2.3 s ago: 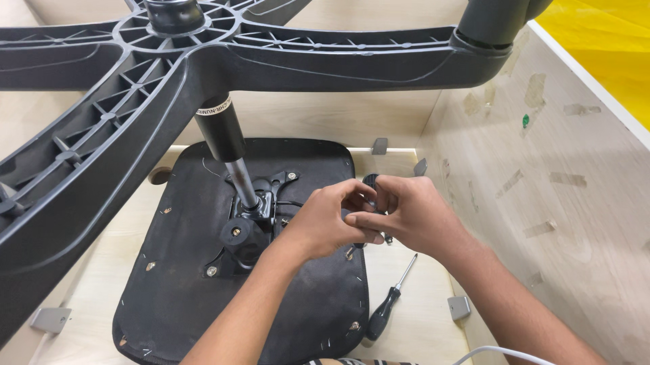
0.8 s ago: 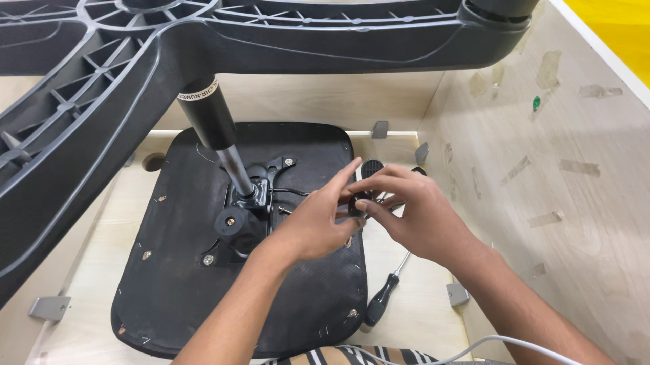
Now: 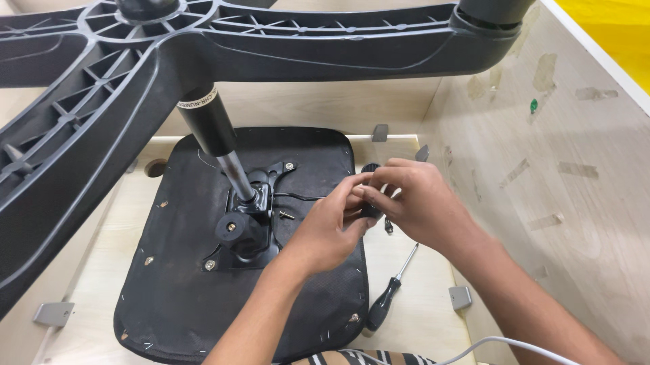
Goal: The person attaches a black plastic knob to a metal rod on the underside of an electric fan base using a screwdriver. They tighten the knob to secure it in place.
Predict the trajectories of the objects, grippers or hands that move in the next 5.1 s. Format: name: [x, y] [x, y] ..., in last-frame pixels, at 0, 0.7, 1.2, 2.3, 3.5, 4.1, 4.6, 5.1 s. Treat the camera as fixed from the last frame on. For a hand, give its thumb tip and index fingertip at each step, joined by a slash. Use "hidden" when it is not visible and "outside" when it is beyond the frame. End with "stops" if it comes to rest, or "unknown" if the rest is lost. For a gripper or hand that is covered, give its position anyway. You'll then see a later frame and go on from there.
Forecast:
black-handled screwdriver with glossy round end: [371, 207] [361, 205] [369, 198] [355, 198] [355, 197] [357, 201] [372, 205] [365, 205]
left hand: [374, 221]/[372, 175] [366, 220]/[357, 175] [367, 211]/[364, 172] [370, 212]/[348, 157] [356, 210]/[345, 155] [362, 211]/[346, 158] [378, 214]/[363, 163] [372, 215]/[368, 166]
right hand: [362, 190]/[364, 183] [362, 204]/[347, 180] [358, 198]/[355, 185] [356, 199]/[361, 182] [361, 204]/[347, 183] [363, 210]/[351, 182] [371, 214]/[366, 187] [372, 201]/[358, 187]

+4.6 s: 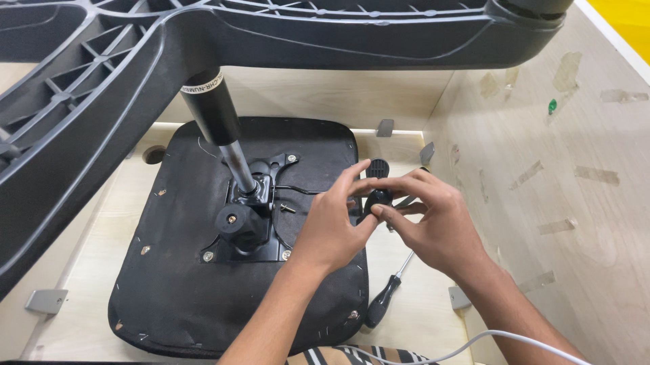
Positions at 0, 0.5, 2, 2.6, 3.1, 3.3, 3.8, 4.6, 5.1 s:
black-handled screwdriver with glossy round end: [377, 202] [370, 202] [367, 196] [361, 190] [353, 188] [350, 187] [348, 185] [366, 187] [368, 191]
left hand: [383, 212]/[369, 159] [376, 213]/[374, 162] [369, 212]/[357, 169] [361, 210]/[359, 186] [362, 199]/[352, 174] [355, 195]/[355, 175] [352, 196]/[344, 169] [362, 203]/[365, 162] [371, 210]/[367, 169]
right hand: [376, 211]/[372, 183] [378, 198]/[364, 184] [354, 201]/[364, 184] [348, 200]/[373, 183] [352, 185]/[347, 170] [346, 185]/[348, 171] [338, 194]/[350, 177] [348, 194]/[369, 180] [349, 197]/[371, 184]

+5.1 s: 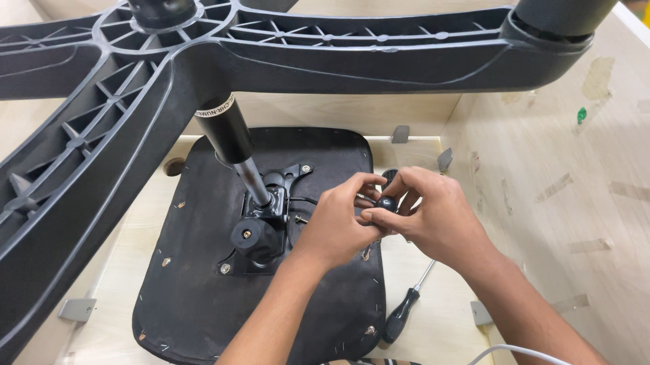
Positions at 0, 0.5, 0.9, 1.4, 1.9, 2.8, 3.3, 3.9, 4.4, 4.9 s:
black-handled screwdriver with glossy round end: [386, 207] [381, 206] [377, 207] [390, 209] [380, 206] [385, 244] [388, 256] [357, 256] [321, 250] [318, 245]
small metal screw: [300, 220] [300, 220] [300, 220] [300, 220] [300, 220] hidden hidden [309, 230] [294, 230] [292, 230]
left hand: [389, 226]/[384, 183] [386, 231]/[379, 174] [381, 218]/[372, 181] [383, 233]/[382, 184] [380, 225]/[374, 188] [299, 224]/[303, 214] [301, 232]/[302, 214] [312, 237]/[305, 234] [293, 233]/[303, 223] [292, 232]/[300, 226]
right hand: [366, 215]/[388, 200] [373, 205]/[383, 193] [377, 210]/[362, 186] [370, 211]/[407, 207] [380, 218]/[379, 195] [364, 248]/[383, 232] [358, 258]/[373, 253] [328, 239]/[340, 247] [295, 236]/[293, 221] [295, 233]/[293, 221]

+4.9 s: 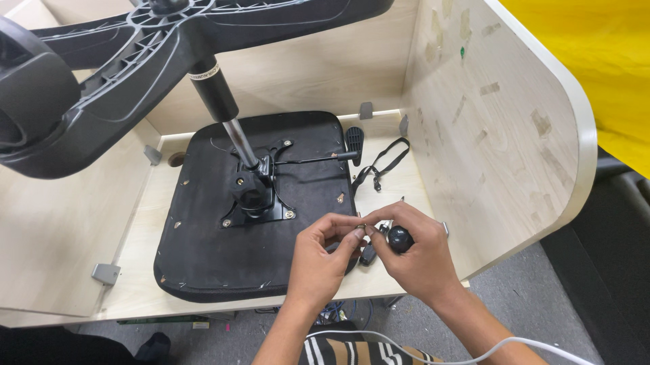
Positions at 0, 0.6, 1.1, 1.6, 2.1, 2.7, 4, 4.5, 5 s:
black-handled screwdriver with glossy round end: [399, 239] [409, 246] [377, 240] [359, 227] [349, 218] [331, 219] [316, 134] [310, 134] [301, 137]
small metal screw: [363, 229] [372, 226] [345, 227] [324, 228] [313, 179] [297, 166] [308, 163] stops
left hand: [361, 232]/[366, 225] [368, 248]/[370, 238] [351, 251]/[349, 229] [329, 233]/[331, 220] [315, 180]/[314, 169] [298, 167]/[302, 158] [308, 166]/[312, 155] stops
right hand: [372, 231]/[370, 220] [384, 247]/[381, 241] [356, 234]/[357, 230] [341, 228]/[340, 222] [330, 218]/[332, 217] [305, 214]/[311, 217] [313, 130]/[323, 118] [303, 128]/[315, 118] [298, 120]/[305, 114]

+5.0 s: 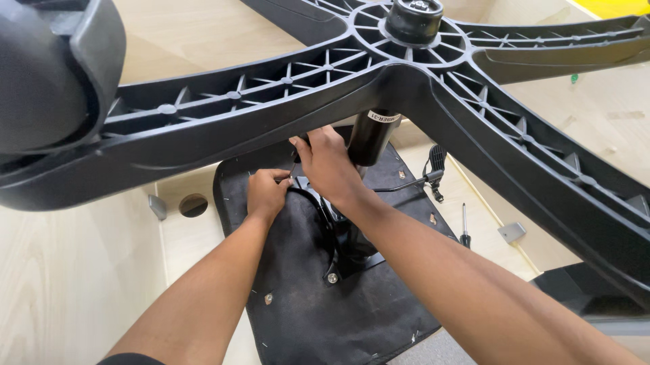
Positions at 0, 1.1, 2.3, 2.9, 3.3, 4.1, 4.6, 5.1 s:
left hand: [291, 179]/[289, 170] [286, 171]/[288, 158] [289, 180]/[290, 174] [297, 168]/[290, 149] [288, 181]/[287, 167] [287, 179]/[285, 177] stops
right hand: [293, 138]/[298, 131] [302, 117]/[302, 115] [297, 124]/[298, 124] [294, 118]/[300, 113] [307, 135]/[306, 131] [310, 136]/[309, 131] [292, 121]/[291, 120] [299, 127]/[298, 125]

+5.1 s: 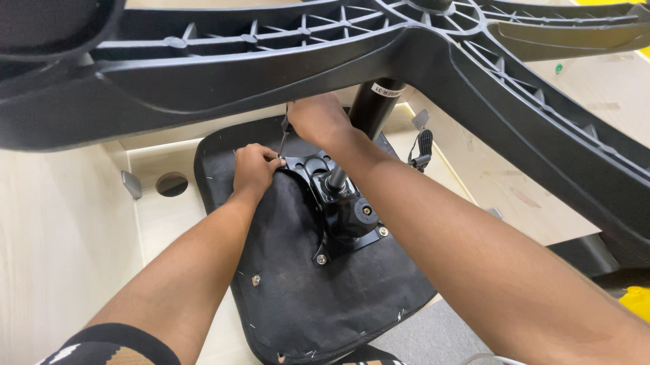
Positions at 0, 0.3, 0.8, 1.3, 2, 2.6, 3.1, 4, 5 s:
right hand: [295, 103]/[293, 101] [300, 100]/[296, 96] [292, 90]/[290, 86] [289, 84]/[288, 77] [289, 85]/[290, 83] [279, 93]/[278, 90] [289, 104]/[289, 106] [278, 88]/[283, 86] [286, 92]/[287, 101]

